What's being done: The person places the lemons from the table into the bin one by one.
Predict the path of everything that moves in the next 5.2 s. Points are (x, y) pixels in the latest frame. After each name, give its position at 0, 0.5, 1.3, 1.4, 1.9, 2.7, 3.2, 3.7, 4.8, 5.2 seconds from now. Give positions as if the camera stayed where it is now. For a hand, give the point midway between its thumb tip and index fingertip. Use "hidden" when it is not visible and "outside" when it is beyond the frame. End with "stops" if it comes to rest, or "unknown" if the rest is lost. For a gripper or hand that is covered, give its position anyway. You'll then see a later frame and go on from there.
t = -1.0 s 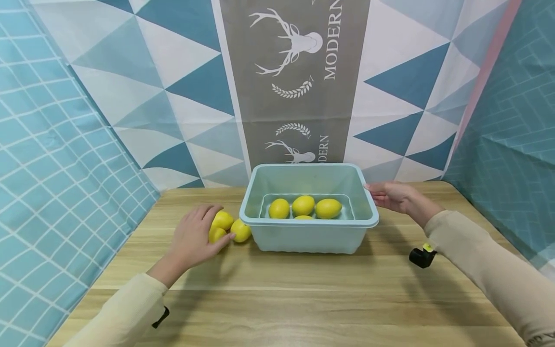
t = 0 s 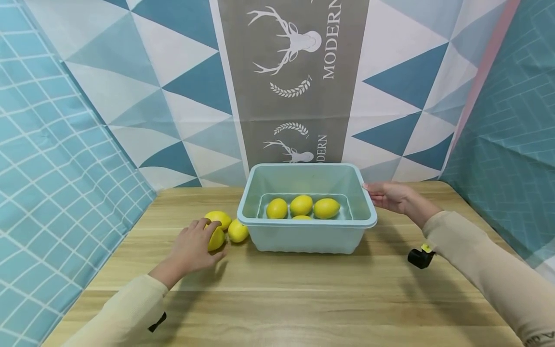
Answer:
yellow lemon: (213, 239) (214, 239) (214, 241) (214, 241) (218, 246) (230, 259) (232, 264) (242, 272) (252, 268) (257, 256)
left hand: (216, 240) (213, 240) (210, 242) (211, 243) (217, 249) (229, 262) (233, 268) (243, 275) (253, 272) (257, 260)

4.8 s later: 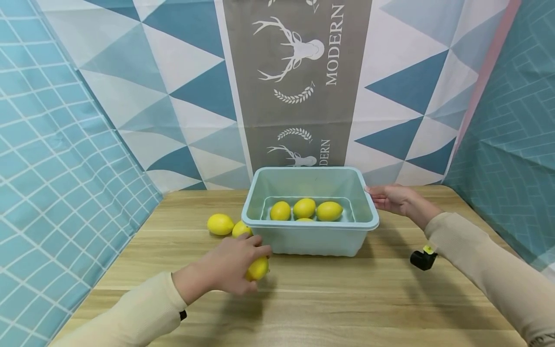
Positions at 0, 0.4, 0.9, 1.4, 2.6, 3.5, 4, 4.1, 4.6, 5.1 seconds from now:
yellow lemon: (256, 268) (261, 255) (266, 232) (277, 210) (292, 172) (287, 215) stops
left hand: (257, 272) (260, 261) (269, 238) (280, 216) (294, 175) (296, 179) (291, 177) (289, 178) (267, 178) (251, 177)

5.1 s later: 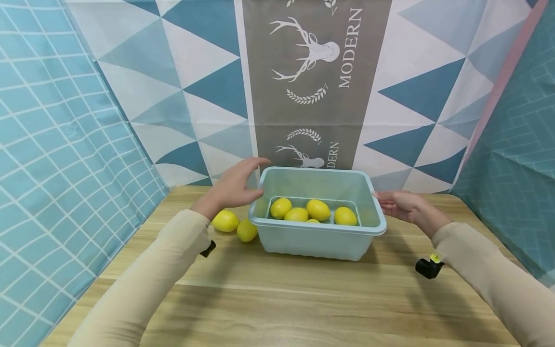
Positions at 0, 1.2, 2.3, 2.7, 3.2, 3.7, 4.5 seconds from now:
left hand: (261, 176) (228, 199) (226, 225) (227, 225) (228, 227) (227, 227) (222, 234)

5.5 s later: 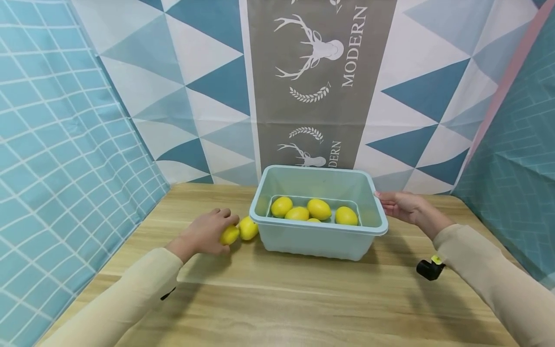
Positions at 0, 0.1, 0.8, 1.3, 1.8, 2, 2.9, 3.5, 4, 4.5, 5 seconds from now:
yellow lemon: (229, 234) (229, 234) (225, 217) (225, 212) (229, 206) (232, 203) (245, 195) (260, 185) (274, 178) (284, 176) (291, 173)
left hand: (226, 238) (226, 236) (222, 220) (222, 216) (225, 210) (228, 208) (242, 199) (257, 190) (272, 183) (282, 181) (288, 179)

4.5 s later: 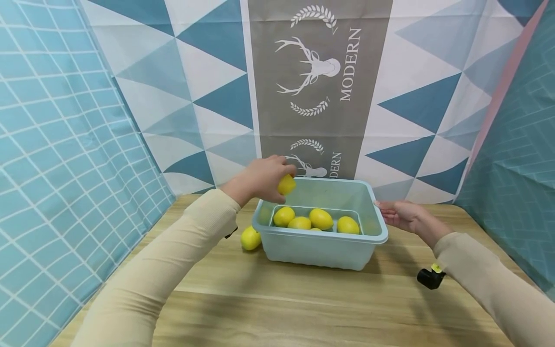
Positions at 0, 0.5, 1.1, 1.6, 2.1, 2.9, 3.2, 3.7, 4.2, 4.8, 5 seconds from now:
yellow lemon: (285, 184) (291, 182) (300, 178) (304, 176) (305, 178) (307, 215) stops
left hand: (284, 189) (289, 187) (299, 183) (303, 180) (305, 182) (286, 173) (264, 170) (243, 180) (241, 203) (254, 222) (254, 229)

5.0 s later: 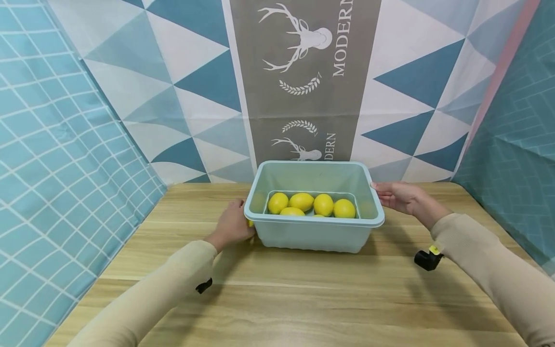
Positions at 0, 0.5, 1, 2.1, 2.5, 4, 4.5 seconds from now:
yellow lemon: (249, 224) (246, 223) (234, 229) (229, 228) (226, 222) (226, 201) (229, 196)
left hand: (246, 219) (239, 227) (230, 234) (227, 230) (225, 226) (224, 205) (227, 200)

